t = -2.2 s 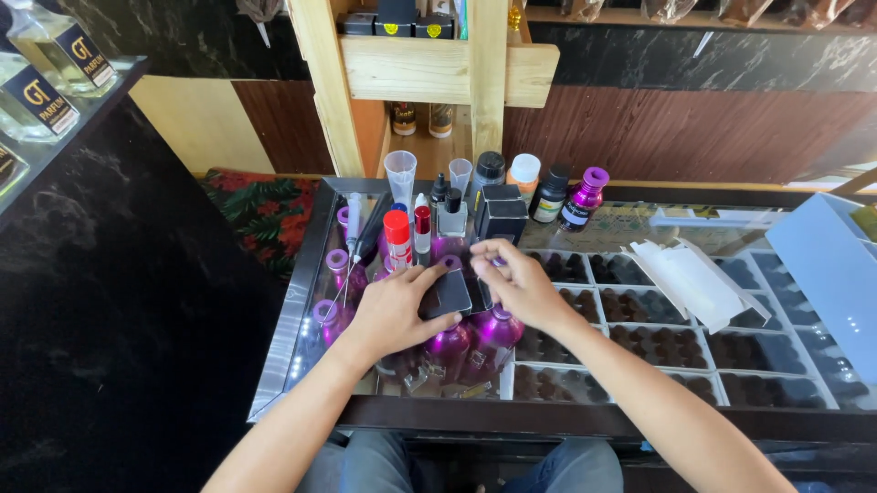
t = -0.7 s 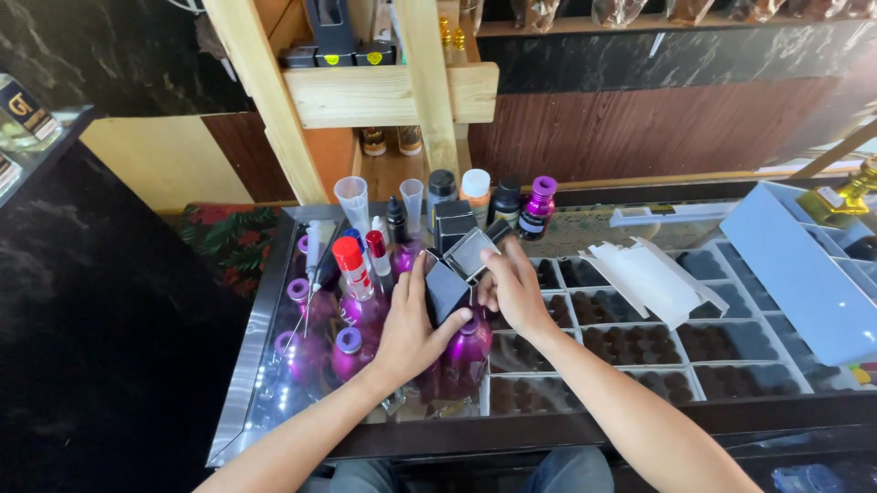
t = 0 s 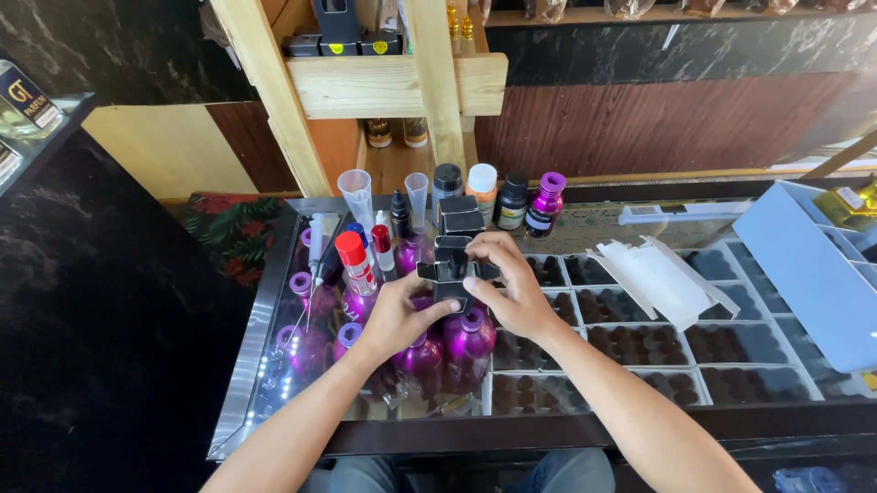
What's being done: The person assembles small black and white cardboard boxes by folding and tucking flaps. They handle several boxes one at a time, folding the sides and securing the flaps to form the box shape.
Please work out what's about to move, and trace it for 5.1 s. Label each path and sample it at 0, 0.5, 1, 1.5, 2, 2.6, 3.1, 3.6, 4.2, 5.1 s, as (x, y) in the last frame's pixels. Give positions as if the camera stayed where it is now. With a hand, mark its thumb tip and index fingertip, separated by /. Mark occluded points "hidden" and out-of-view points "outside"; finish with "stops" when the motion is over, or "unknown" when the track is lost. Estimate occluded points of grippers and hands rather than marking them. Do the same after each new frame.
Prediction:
small black cardboard box: (451, 278) (452, 279) (450, 288) (448, 289) (449, 288) (416, 263) (427, 248) (430, 232) stops
white cardboard box with window: (640, 281) (640, 281) (640, 281) (640, 281) (640, 281) (640, 281) (640, 281) (640, 281) (612, 274) (427, 288)
left hand: (457, 308)/(447, 290) (454, 304)/(443, 271) (439, 283)/(437, 281) (441, 285)/(431, 270) (442, 289)/(442, 284) (427, 279)/(400, 257) (441, 284)/(405, 272) (444, 288)/(419, 291) (599, 269)/(592, 286) (414, 260)/(441, 269)
right hand: (466, 278)/(465, 257) (480, 269)/(465, 249) (474, 280)/(464, 261) (469, 274)/(465, 268) (458, 292)/(458, 282) (477, 269)/(492, 234) (498, 267)/(510, 245) (574, 298)/(585, 277) (607, 297)/(614, 286) (434, 292)/(454, 234)

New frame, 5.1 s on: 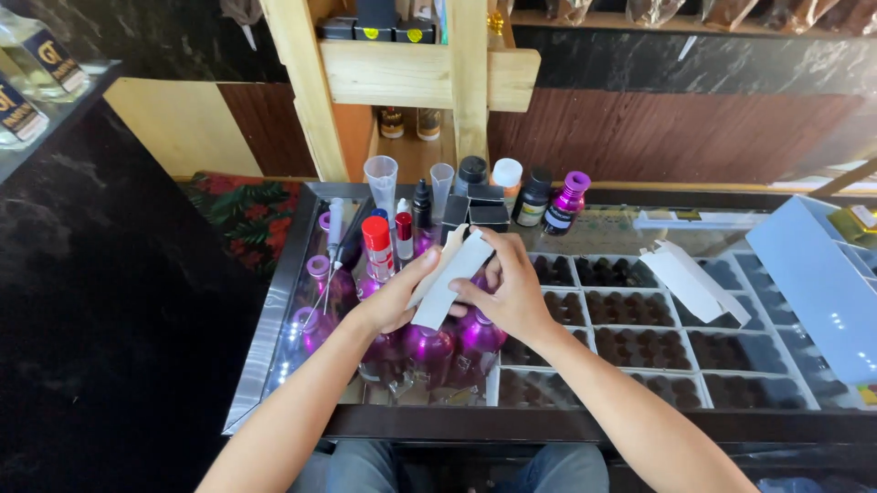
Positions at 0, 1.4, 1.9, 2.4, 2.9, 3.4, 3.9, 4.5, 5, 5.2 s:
white cardboard box with window: (451, 278) (442, 313) (459, 286) (451, 284) stops
left hand: (445, 249)/(467, 260) (450, 265)/(464, 295) (466, 305)/(473, 270) (457, 284)/(473, 255) (462, 288)/(469, 244) (467, 293)/(472, 253) (460, 290)/(468, 252) stops
right hand: (456, 283)/(481, 227) (471, 310)/(487, 300) (466, 301)/(490, 278) (470, 284)/(488, 281) (471, 283)/(470, 277) (480, 277)/(471, 266) (480, 279)/(500, 253) (475, 280)/(472, 269) (476, 281)/(468, 271) (471, 289)/(471, 261)

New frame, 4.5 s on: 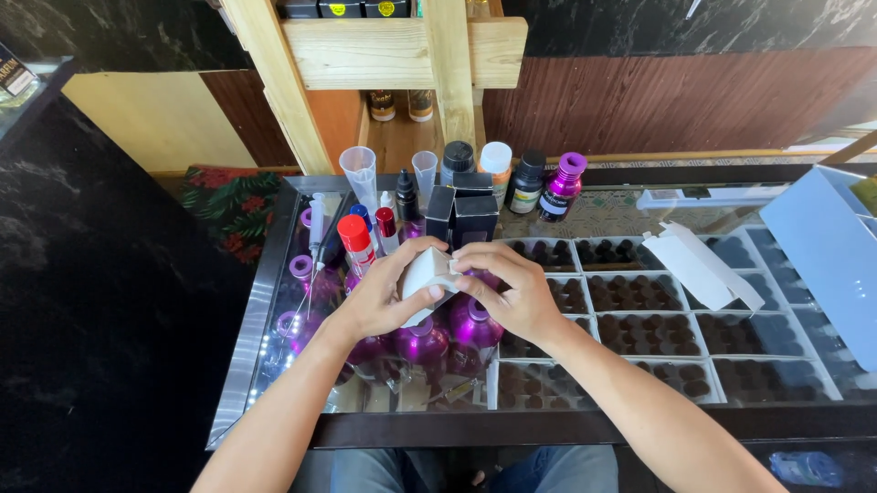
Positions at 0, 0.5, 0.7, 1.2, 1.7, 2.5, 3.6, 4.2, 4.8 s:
white cardboard box with window: (429, 279) (426, 279) (429, 279) (437, 277) (428, 290) (380, 312) (433, 297) (400, 302) (370, 305)
small spray can with red cap: (358, 244) (358, 244) (358, 244) (358, 244) (358, 244) (358, 244) (523, 219) (508, 206) (508, 206)
slim glass vial with metallic red cap: (388, 231) (388, 231) (388, 231) (388, 231) (388, 231) (388, 231) (388, 231) (388, 231) (411, 249)
left hand: (441, 291)/(446, 249) (443, 291)/(448, 247) (441, 289)/(443, 243) (445, 285)/(422, 236) (422, 319)/(403, 273) (376, 337)/(360, 296) (421, 319)/(424, 273) (392, 323)/(387, 279) (365, 330)/(351, 286)
right hand: (456, 278)/(452, 266) (457, 279)/(447, 269) (452, 287)/(451, 257) (445, 319)/(454, 254) (457, 304)/(459, 265) (400, 283)/(394, 263) (502, 241)/(521, 241) (486, 257)/(501, 255) (396, 261)/(406, 236)

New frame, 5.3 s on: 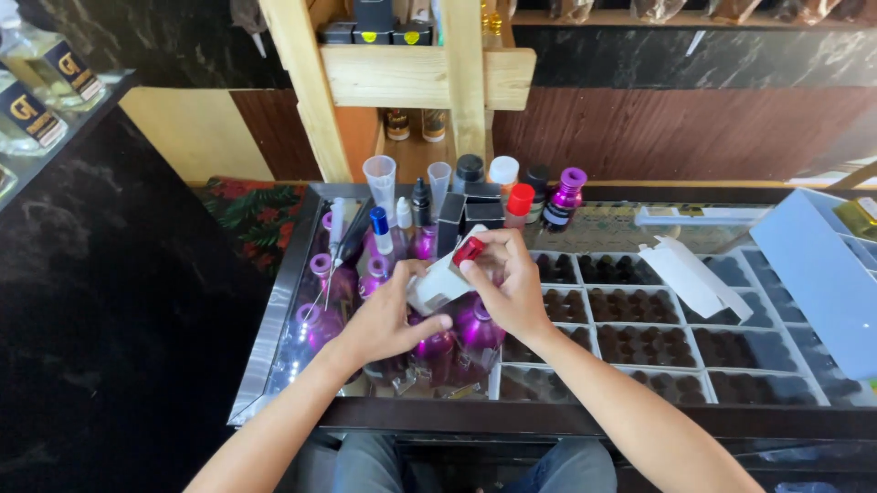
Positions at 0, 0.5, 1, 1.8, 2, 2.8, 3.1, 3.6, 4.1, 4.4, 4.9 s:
white cardboard box with window: (441, 282) (453, 275) (452, 276) (452, 282) (452, 284) (442, 269) (414, 245) (416, 231) stops
white cardboard box with window: (693, 279) (693, 279) (693, 279) (693, 279) (693, 279) (693, 279) (693, 279) (693, 279) (696, 275) (680, 274) (649, 266)
slim glass vial with metallic red cap: (465, 256) (451, 276) (449, 281) hidden hidden hidden hidden hidden hidden hidden hidden
left hand: (448, 324)/(424, 280) (468, 314)/(447, 275) (457, 301)/(444, 266) (451, 288)/(442, 261) (455, 292)/(443, 269) (440, 301)/(424, 257) (423, 271)/(400, 236) (417, 268)/(405, 260) (619, 290)/(629, 279) (678, 281)/(677, 267) (645, 302)/(629, 290)
right hand: (463, 264)/(478, 239) (476, 265)/(465, 241) (465, 262)/(464, 235) (458, 273)/(455, 269) (457, 278)/(453, 277) (448, 279)/(450, 258) (463, 268)/(462, 252) (463, 280)/(461, 282) (625, 289)/(636, 268) (675, 294)/(714, 275) (668, 285)/(676, 275)

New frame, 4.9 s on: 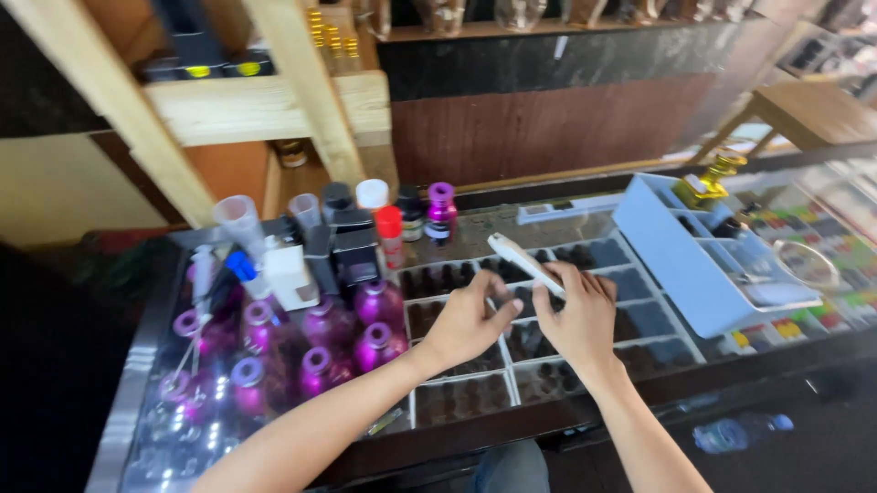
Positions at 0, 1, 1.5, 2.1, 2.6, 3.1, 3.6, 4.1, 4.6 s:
white cardboard box with window: (528, 266) (285, 335) (297, 339) (288, 325) (285, 317) (283, 324) stops
left hand: (515, 306)/(502, 296) (284, 312)/(286, 336) (283, 292)/(339, 305) (298, 316)/(315, 289) (296, 331)/(297, 281) (290, 329)/(300, 297) (293, 332)/(296, 282) stops
right hand: (538, 285)/(544, 273) (308, 320)/(331, 300) (330, 285)/(340, 275) (308, 324)/(322, 306) (304, 331)/(322, 322) (307, 324)/(324, 316) (301, 330)/(302, 319) (307, 315)/(305, 300) (315, 312)/(306, 308)

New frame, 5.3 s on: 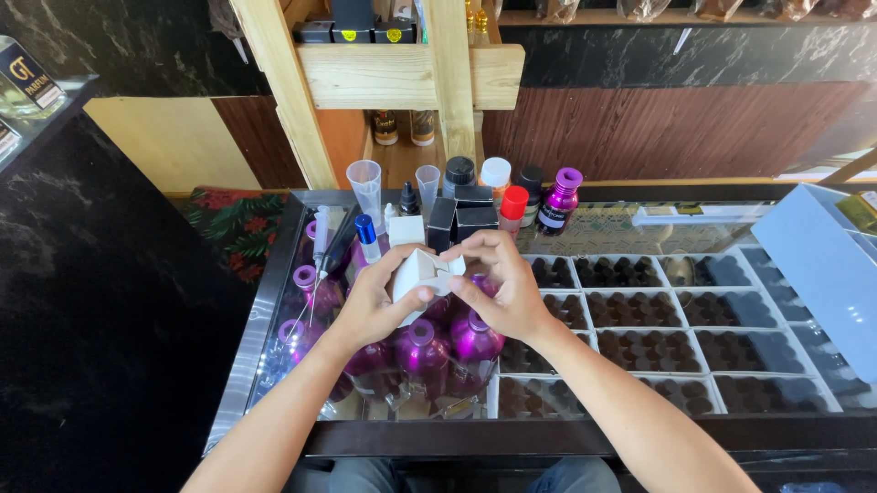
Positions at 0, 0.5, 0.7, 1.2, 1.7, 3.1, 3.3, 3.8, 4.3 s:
white cardboard box with window: (421, 281) (418, 283) (418, 279) (415, 280) (415, 282) (414, 281) (417, 282) (418, 288) (444, 285)
left hand: (436, 289)/(435, 251) (439, 294)/(439, 256) (428, 282)/(432, 249) (435, 285)/(436, 253) (436, 283)/(435, 260) (435, 282)/(430, 251) (423, 277)/(428, 248) (427, 283)/(426, 250) (443, 308)/(430, 248)
right hand: (448, 281)/(463, 246) (447, 284)/(438, 282) (444, 282)/(461, 244) (442, 280)/(435, 268) (447, 278)/(435, 276) (443, 277)/(432, 269) (434, 291)/(428, 261) (425, 306)/(430, 251) (462, 300)/(439, 261)

